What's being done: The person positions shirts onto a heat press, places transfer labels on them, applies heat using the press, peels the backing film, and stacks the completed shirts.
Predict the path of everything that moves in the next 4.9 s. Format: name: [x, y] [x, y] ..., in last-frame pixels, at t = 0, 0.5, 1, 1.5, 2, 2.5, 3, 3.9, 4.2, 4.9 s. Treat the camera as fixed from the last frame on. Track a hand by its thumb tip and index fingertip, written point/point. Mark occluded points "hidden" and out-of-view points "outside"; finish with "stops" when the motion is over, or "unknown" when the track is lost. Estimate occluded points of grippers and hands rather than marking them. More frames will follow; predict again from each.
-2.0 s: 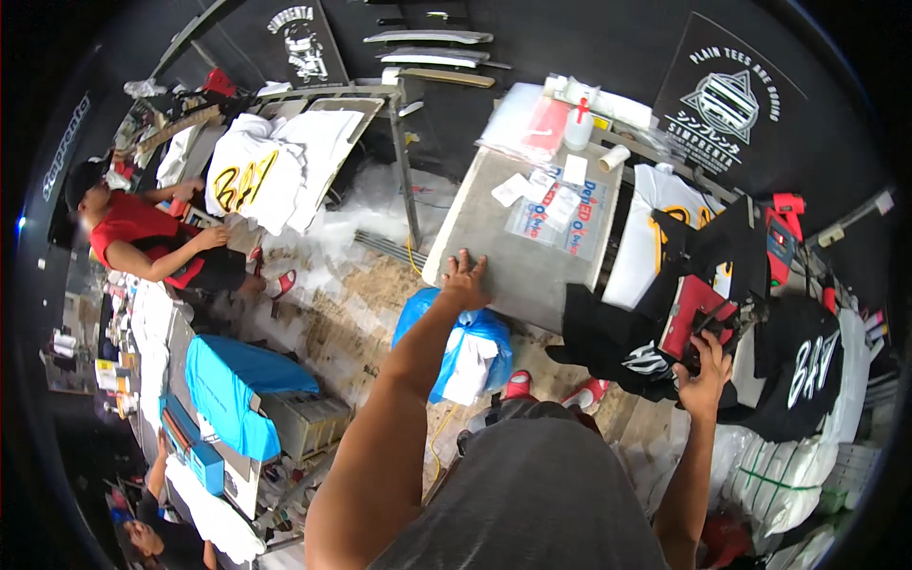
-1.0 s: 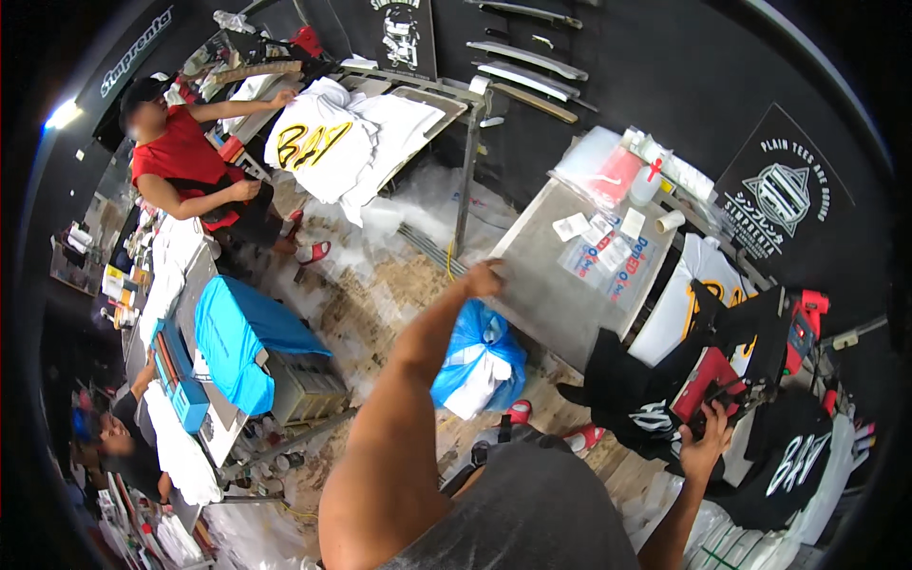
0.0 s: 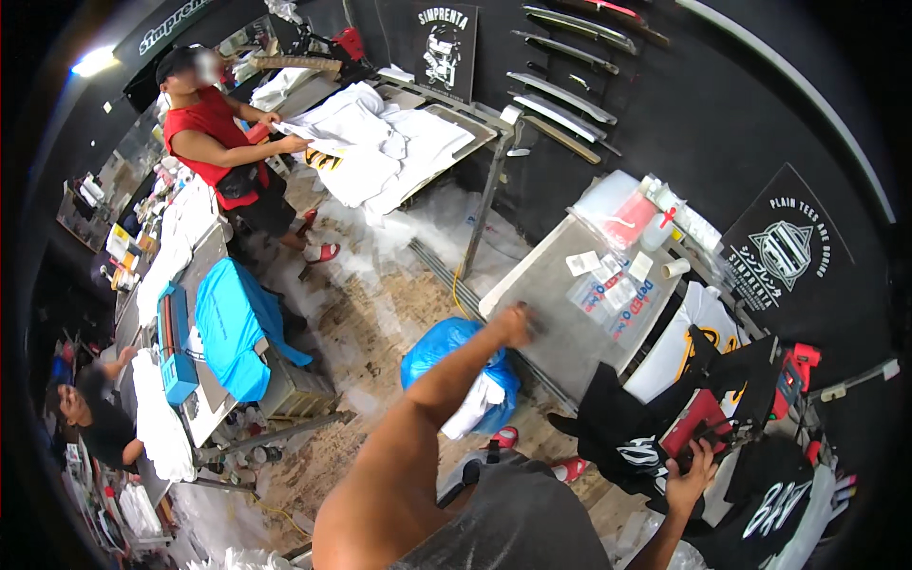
red heat press swing head: [697, 427] [697, 428] [695, 427] [696, 427] [697, 427] [697, 427] [696, 423] [698, 439] [705, 437] [757, 447]
left hand: [529, 333]/[529, 311] [534, 365]/[542, 335] [523, 345]/[524, 320] [430, 247]/[419, 235] [524, 355]/[525, 333] [523, 356]/[526, 333] [521, 355]/[525, 332] [524, 354]/[528, 333] [524, 352]/[525, 342] [511, 422]/[511, 413]
right hand: [671, 464]/[693, 441] [671, 465]/[693, 440] [671, 464]/[693, 440] [672, 464]/[693, 440] [672, 464]/[694, 440] [672, 464]/[694, 440] [672, 462]/[694, 439] [716, 507]/[732, 484] [825, 364]/[826, 365] [819, 357]/[824, 338]

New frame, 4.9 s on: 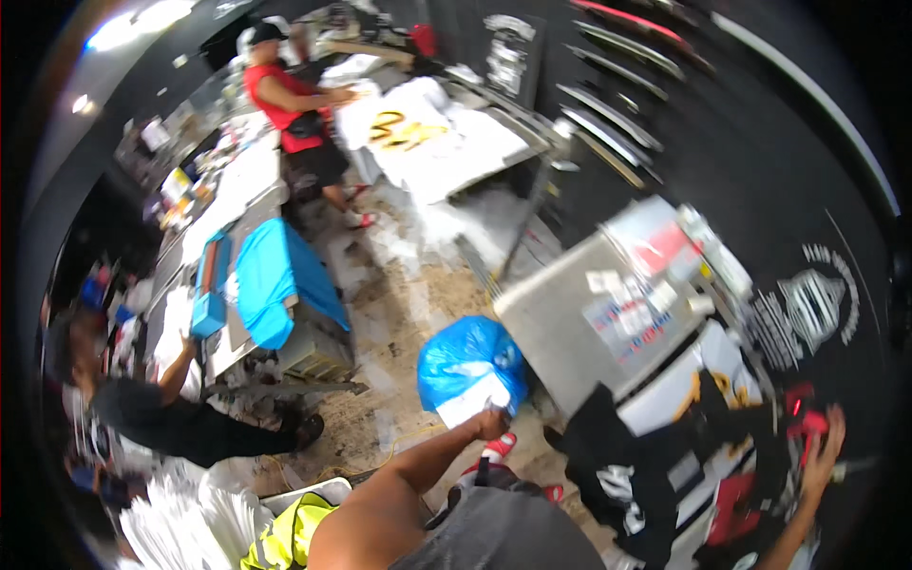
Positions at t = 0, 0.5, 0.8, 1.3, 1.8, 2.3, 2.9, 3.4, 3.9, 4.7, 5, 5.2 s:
red heat press swing head: [735, 509] [769, 476] [782, 460] [783, 461] [781, 463] [781, 462] [777, 457] [780, 459] stops
black T-shirt with white lettering: [638, 477] [623, 480] [617, 477] [631, 487] [631, 487] [632, 488] [639, 475] [640, 484] [645, 483] [640, 487] [635, 479] [630, 474]
left hand: [505, 423]/[507, 415] [581, 414]/[593, 400] [589, 397]/[601, 388] [664, 470]/[675, 465] [671, 483]/[686, 467] [665, 491]/[680, 477] [663, 495]/[679, 472] [670, 489]/[687, 465] [670, 482]/[685, 461] [660, 482]/[679, 460] [622, 480]/[644, 462] [535, 422]/[540, 413]
right hand: [821, 427]/[832, 406] [829, 406]/[838, 382] [828, 406]/[835, 380] [827, 400]/[834, 376] [827, 396]/[833, 377] [827, 395]/[835, 373] [829, 392]/[836, 367] [825, 400]/[833, 375] [825, 401]/[834, 375] [823, 399]/[835, 374] [803, 440]/[825, 431] [714, 468]/[722, 460]

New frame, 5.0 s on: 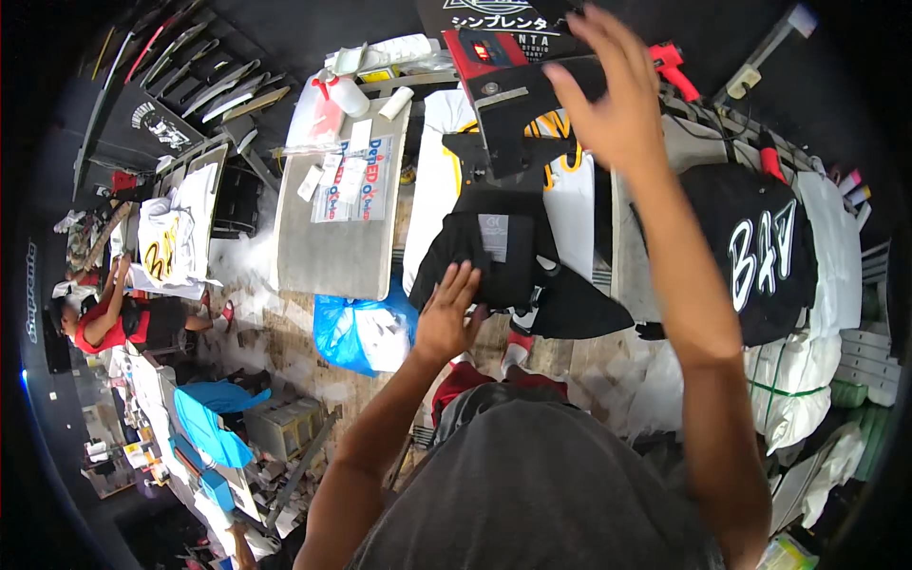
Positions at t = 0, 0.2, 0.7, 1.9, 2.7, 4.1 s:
red heat press swing head: [613, 121] [613, 121] [613, 121] [621, 161] [463, 266] [522, 264]
left hand: [469, 297]/[467, 265] [367, 325]/[367, 315] [401, 397]/[399, 394] [403, 377]/[403, 372] [391, 382]/[391, 377] [370, 184]/[361, 183]
right hand: [552, 76]/[568, 35] [519, 207]/[521, 191] [505, 226]/[509, 222] [557, 6]/outside [519, 239]/[575, 192] [486, 327]/[478, 287]

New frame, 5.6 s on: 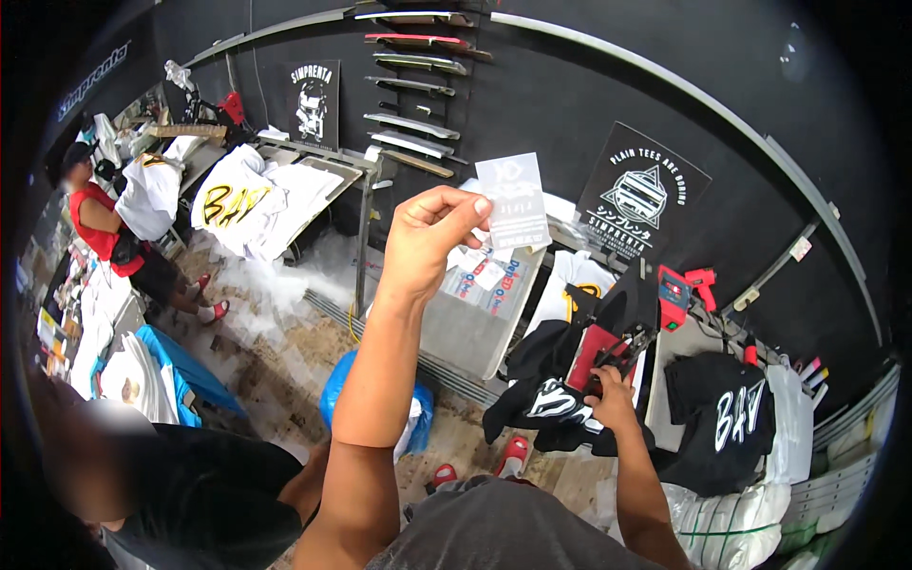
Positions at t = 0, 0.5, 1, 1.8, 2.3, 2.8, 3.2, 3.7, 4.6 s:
red heat press swing head: [596, 359] [595, 360] [597, 363] [593, 368] [598, 367] [600, 364] [613, 362] [637, 371] [684, 307]
translucent transfer label: [513, 201] [520, 205] [464, 375] hidden hidden hidden hidden hidden hidden
left hand: [481, 200]/[486, 202] [484, 208]/[488, 212] [457, 372]/[452, 373] [512, 401]/[510, 397] [403, 473]/[401, 473] [412, 470]/[408, 472] [409, 465]/[401, 466] [506, 360]/[503, 362] [557, 352]/[559, 344]
right hand: [589, 399]/[595, 368] [588, 400]/[594, 370] [588, 404]/[594, 372] [583, 407]/[590, 376] [580, 399]/[590, 371] [575, 393]/[592, 370] [645, 397]/[654, 365] [667, 269]/[673, 250] [617, 380]/[619, 364]

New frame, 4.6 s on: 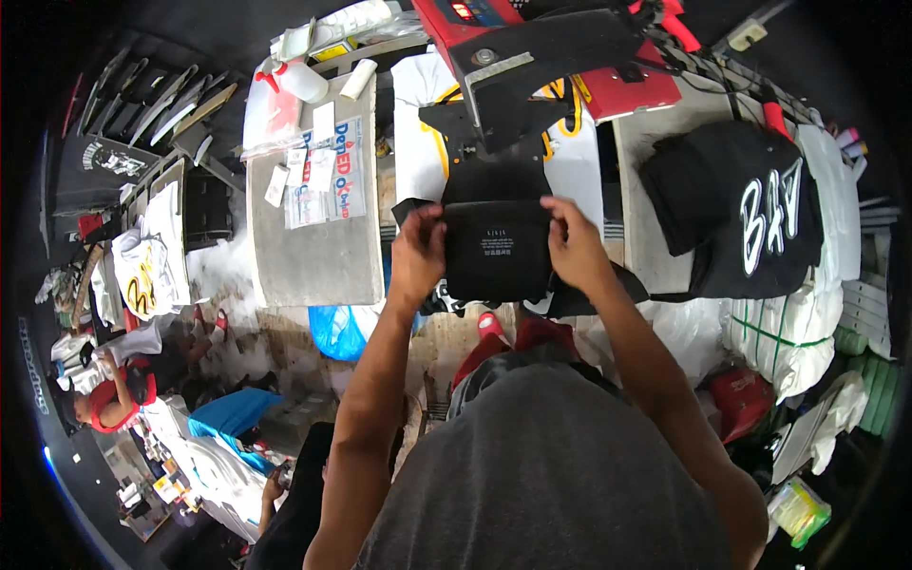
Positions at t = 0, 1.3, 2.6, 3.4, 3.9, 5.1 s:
black T-shirt with white lettering: [496, 261] [605, 368] [736, 211] stops
left hand: [439, 231]/[437, 217] [574, 413]/[564, 400] [715, 168]/[713, 154] [624, 287]/[629, 282] [589, 293]/[595, 289] [692, 365]/[696, 360]
right hand: [553, 229]/[547, 205] [682, 430]/[688, 415] [798, 229]/[803, 221] [728, 497]/[734, 498] [679, 525]/[681, 525] [667, 531]/[670, 534]

